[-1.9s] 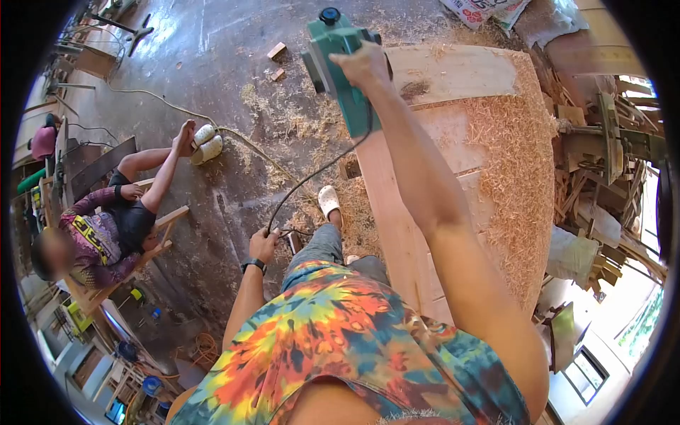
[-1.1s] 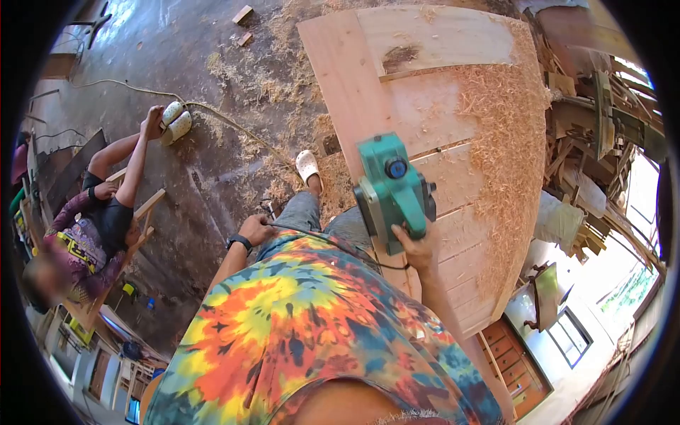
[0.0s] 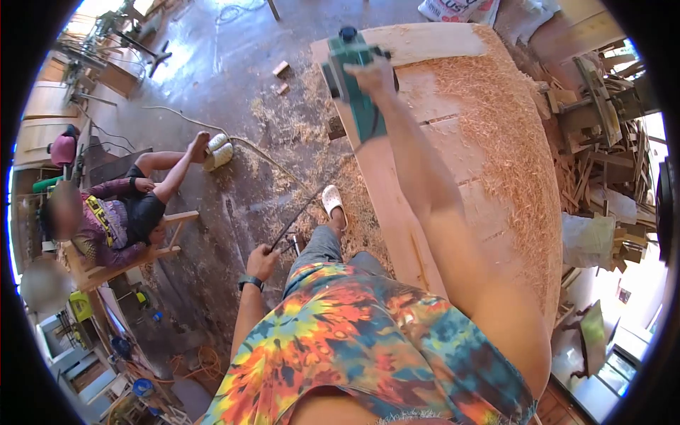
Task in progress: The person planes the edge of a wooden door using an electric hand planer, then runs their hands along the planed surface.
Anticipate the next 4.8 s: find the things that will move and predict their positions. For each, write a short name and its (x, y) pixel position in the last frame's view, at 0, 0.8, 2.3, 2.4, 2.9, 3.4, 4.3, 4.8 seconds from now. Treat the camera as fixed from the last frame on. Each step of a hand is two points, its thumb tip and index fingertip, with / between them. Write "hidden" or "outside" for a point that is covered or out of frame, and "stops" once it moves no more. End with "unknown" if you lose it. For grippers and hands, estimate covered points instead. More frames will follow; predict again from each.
green electric hand planer: (356, 81) (436, 387) (451, 421) (451, 420) (450, 419) (451, 419) (449, 406) (446, 388)
black power cord of the planer: (310, 200) (357, 361) (408, 418) (408, 417) (412, 417) (417, 417) (414, 415) (420, 410)
left hand: (277, 250)/(273, 254) (330, 354)/(326, 351) (392, 404)/(387, 401) (389, 405)/(384, 402) (387, 408)/(382, 405) (391, 409)/(386, 406) (391, 405)/(385, 399) (414, 385)/(410, 377)
right hand: (345, 65)/(355, 61) (435, 395)/(440, 392) outside outside outside outside (448, 413)/(451, 408) (447, 394)/(451, 388)

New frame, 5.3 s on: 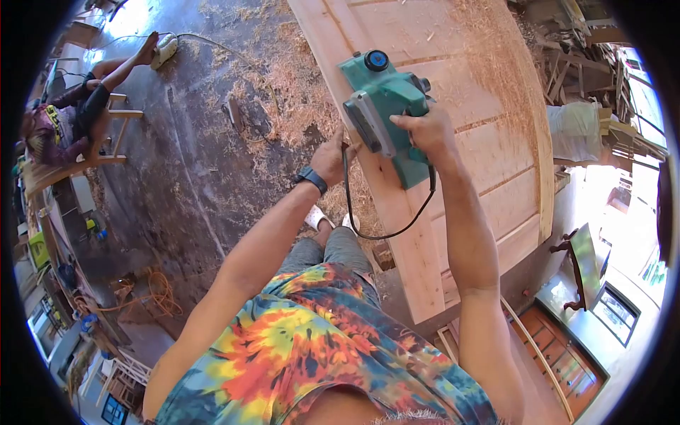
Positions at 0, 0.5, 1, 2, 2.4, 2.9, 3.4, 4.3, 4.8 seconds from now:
green electric hand planer: (388, 113) (350, 25) outside outside outside outside outside (424, 218) (453, 356)
black power cord of the planer: (374, 237) (372, 199) (338, 96) outside outside outside outside (284, 217) (368, 313)
left hand: (356, 148)/(342, 123) (344, 131)/(342, 110) (307, 21)/(300, 10) outside outside outside outside (246, 213)/(242, 210) (343, 305)/(336, 301)
right hand: (397, 119)/(401, 117) (353, 22)/(365, 24) outside outside outside unknown

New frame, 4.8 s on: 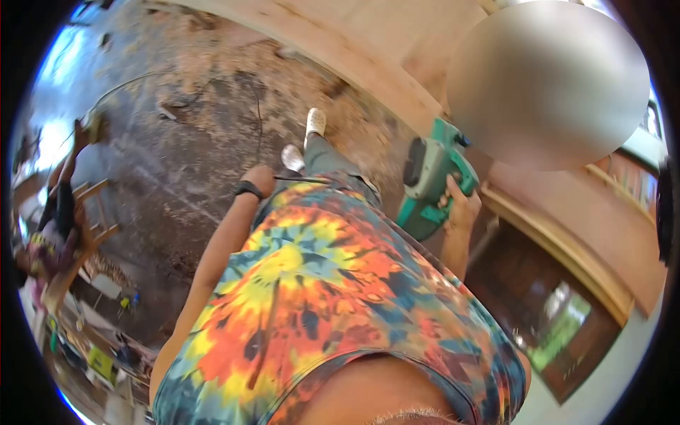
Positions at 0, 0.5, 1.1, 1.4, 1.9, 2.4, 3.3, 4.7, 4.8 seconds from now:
green electric hand planer: (436, 178) (462, 183) (418, 158) (413, 160) (346, 117) (288, 78) (213, 18) outside hidden
black power cord of the planer: (313, 181) (352, 191) (372, 205) (382, 210) (348, 183) (313, 160) (239, 108) (138, 44) (133, 43)
left hand: (272, 180)/(268, 182) (311, 189)/(295, 188) (310, 203)/(299, 201) (315, 215)/(305, 214) (288, 194)/(275, 194) (258, 170)/(250, 179) (180, 140)/(181, 140) (106, 77)/(107, 80) (104, 74)/(104, 76)
right hand: (449, 177)/(454, 175) (470, 187)/(472, 186) (427, 181)/(432, 174) (427, 187)/(432, 176) (364, 139)/(371, 130) (302, 97)/(310, 88) (221, 24)/(229, 18) outside outside

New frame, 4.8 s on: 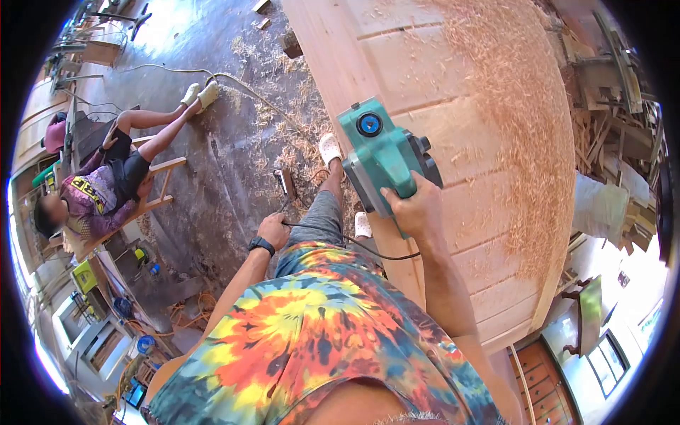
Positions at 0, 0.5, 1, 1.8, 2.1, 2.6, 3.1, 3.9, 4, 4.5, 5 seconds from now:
green electric hand planer: (387, 161) (338, 37) outside outside outside (365, 147) (425, 358) (411, 395) (411, 393) (422, 388) (418, 385)
black power cord of the planer: (351, 239) (328, 164) (323, 135) (296, 62) (271, 43) (331, 223) (360, 336) (365, 363) (365, 363) (379, 371) (381, 374)
left hand: (287, 224)/(285, 224) (257, 152)/(254, 154) (256, 137)/(252, 139) (257, 118)/(251, 125) (251, 110)/(247, 114) (270, 255)/(263, 258) (325, 332)/(320, 329) (342, 357)/(338, 355) (341, 356)/(337, 353) (361, 366)/(357, 363) (358, 370)/(354, 367)
right hand: (386, 189)/(397, 183) (339, 56)/(352, 54) (312, 3)/(321, 2) outside outside (361, 148)/(372, 131) (423, 365)/(428, 362) (413, 399)/(416, 397) (414, 398)/(417, 396) stops

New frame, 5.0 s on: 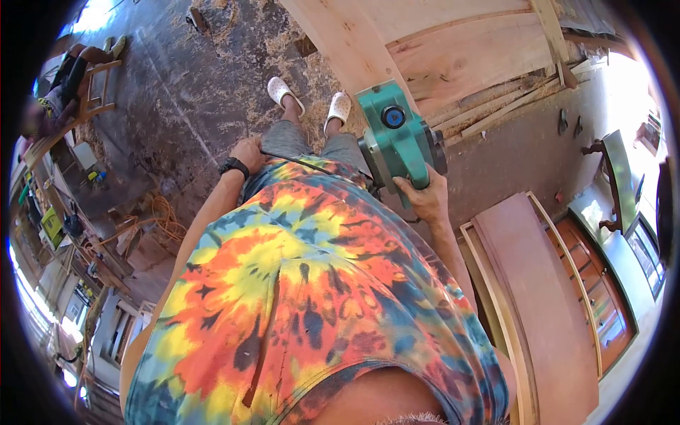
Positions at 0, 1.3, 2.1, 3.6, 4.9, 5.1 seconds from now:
green electric hand planer: (398, 143) outside hidden hidden hidden hidden
black power cord of the planer: (324, 171) (278, 97) outside hidden outside outside
left hand: (266, 155)/(258, 151) (200, 103)/(199, 104) (162, 26)/(160, 33) unknown
right hand: (398, 180)/(407, 172) outside unknown

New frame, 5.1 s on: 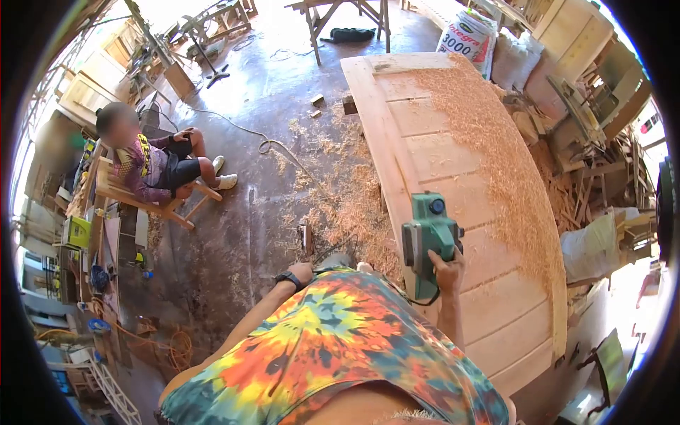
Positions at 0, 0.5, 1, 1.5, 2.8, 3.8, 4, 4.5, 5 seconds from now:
green electric hand planer: (429, 244) (409, 399) outside outside (420, 401) stops
black power cord of the planer: (361, 272) (336, 374) outside (409, 424) (409, 380) (410, 378) (410, 378) (413, 376) (415, 381)
left hand: (312, 274)/(310, 270) (307, 359)/(305, 354) (343, 408)/(338, 403) (411, 392)/(409, 386) (419, 376)/(415, 378) (420, 374)/(416, 377) (419, 373)/(415, 376) (418, 369)/(417, 373) (419, 376)/(414, 379)
right hand: (432, 254)/(437, 250) (419, 402)/(426, 400) outside outside (431, 393)/(430, 392) (431, 393)/(430, 391) stops

